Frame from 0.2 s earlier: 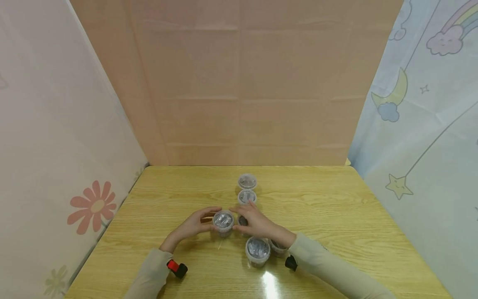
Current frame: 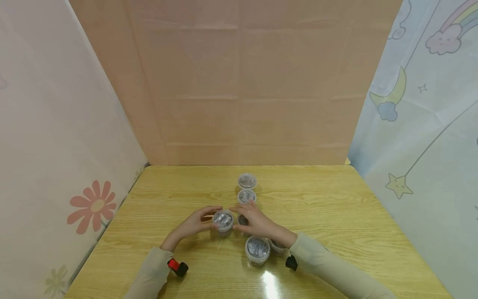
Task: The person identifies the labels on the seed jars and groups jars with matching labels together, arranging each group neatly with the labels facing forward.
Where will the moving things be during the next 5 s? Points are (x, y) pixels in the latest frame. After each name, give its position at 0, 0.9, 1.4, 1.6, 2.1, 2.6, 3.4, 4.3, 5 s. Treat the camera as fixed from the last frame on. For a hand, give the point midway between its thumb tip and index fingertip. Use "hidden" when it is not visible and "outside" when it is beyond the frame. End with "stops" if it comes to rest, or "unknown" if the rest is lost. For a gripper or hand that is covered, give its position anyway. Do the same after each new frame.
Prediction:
left hand: (222, 220) (229, 217) (232, 217) (234, 219) (237, 220) (239, 222) (243, 227) (245, 231) (246, 236)
right hand: (234, 220) (239, 219) (243, 218) (243, 219) (245, 220) (248, 222) (253, 221) (254, 230) (255, 234)

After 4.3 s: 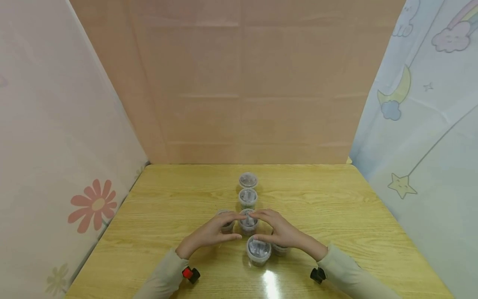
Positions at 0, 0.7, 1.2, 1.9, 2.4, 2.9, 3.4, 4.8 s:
seed jar with teal label: (258, 250) (258, 250) (258, 250) (258, 250) (258, 250) (258, 250) (258, 249) (256, 239)
left hand: (246, 230) (247, 235) (250, 239) (252, 246) (253, 250) (253, 251) (253, 250) (251, 239)
right hand: (255, 229) (256, 233) (260, 236) (261, 245) (260, 249) (262, 253) (261, 251) (260, 236)

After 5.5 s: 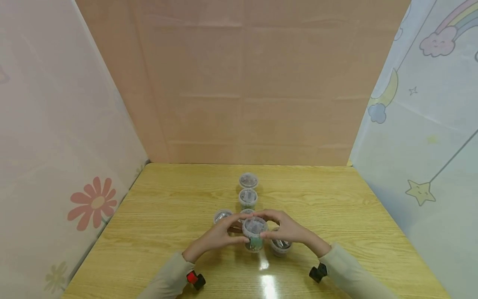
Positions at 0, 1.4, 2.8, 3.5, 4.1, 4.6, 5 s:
seed jar with teal label: (255, 233) (253, 228) (253, 222) (252, 222) (252, 219) (251, 217) (252, 214)
left hand: (254, 231) (253, 225) (252, 219) (251, 218) (252, 215) (251, 213) (250, 210)
right hand: (260, 228) (259, 222) (261, 216) stops

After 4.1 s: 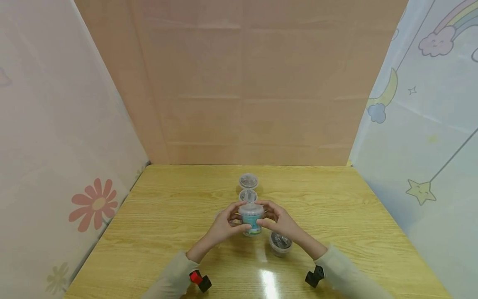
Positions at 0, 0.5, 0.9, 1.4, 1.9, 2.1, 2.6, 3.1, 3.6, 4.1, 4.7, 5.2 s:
right hand: (261, 214) (262, 216) (263, 214) (262, 214) (262, 214) (262, 214) (262, 215) (263, 214) (263, 214) (262, 213) (265, 209) (266, 206)

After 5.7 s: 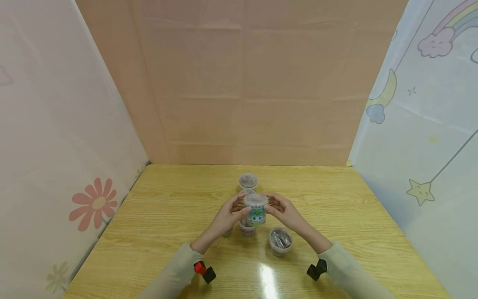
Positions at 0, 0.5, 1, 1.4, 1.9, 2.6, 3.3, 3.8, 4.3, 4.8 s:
seed jar with teal label: (256, 209) (255, 202) (252, 198) (248, 196) (244, 193) (240, 191) (235, 190) (233, 189) (229, 189) (228, 190)
left hand: (252, 203) (253, 198) (249, 194) (245, 193) (241, 192) (237, 191) (232, 190) (231, 188) (226, 188) (225, 190)
right hand: (267, 203) (267, 197) (263, 194) (259, 193) (255, 191) (250, 190) (245, 188) (243, 187) (239, 188) (238, 189)

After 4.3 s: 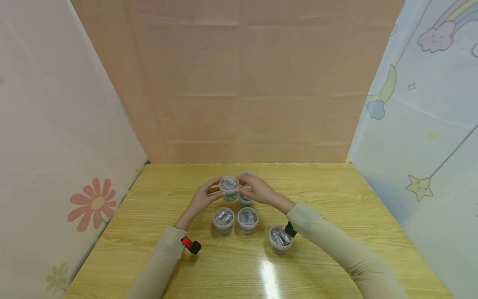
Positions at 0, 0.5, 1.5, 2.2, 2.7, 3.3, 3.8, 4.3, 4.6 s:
right hand: (239, 186) (237, 188) (238, 192) (238, 193) (237, 195) (236, 197) (239, 196) (243, 193) (245, 189)

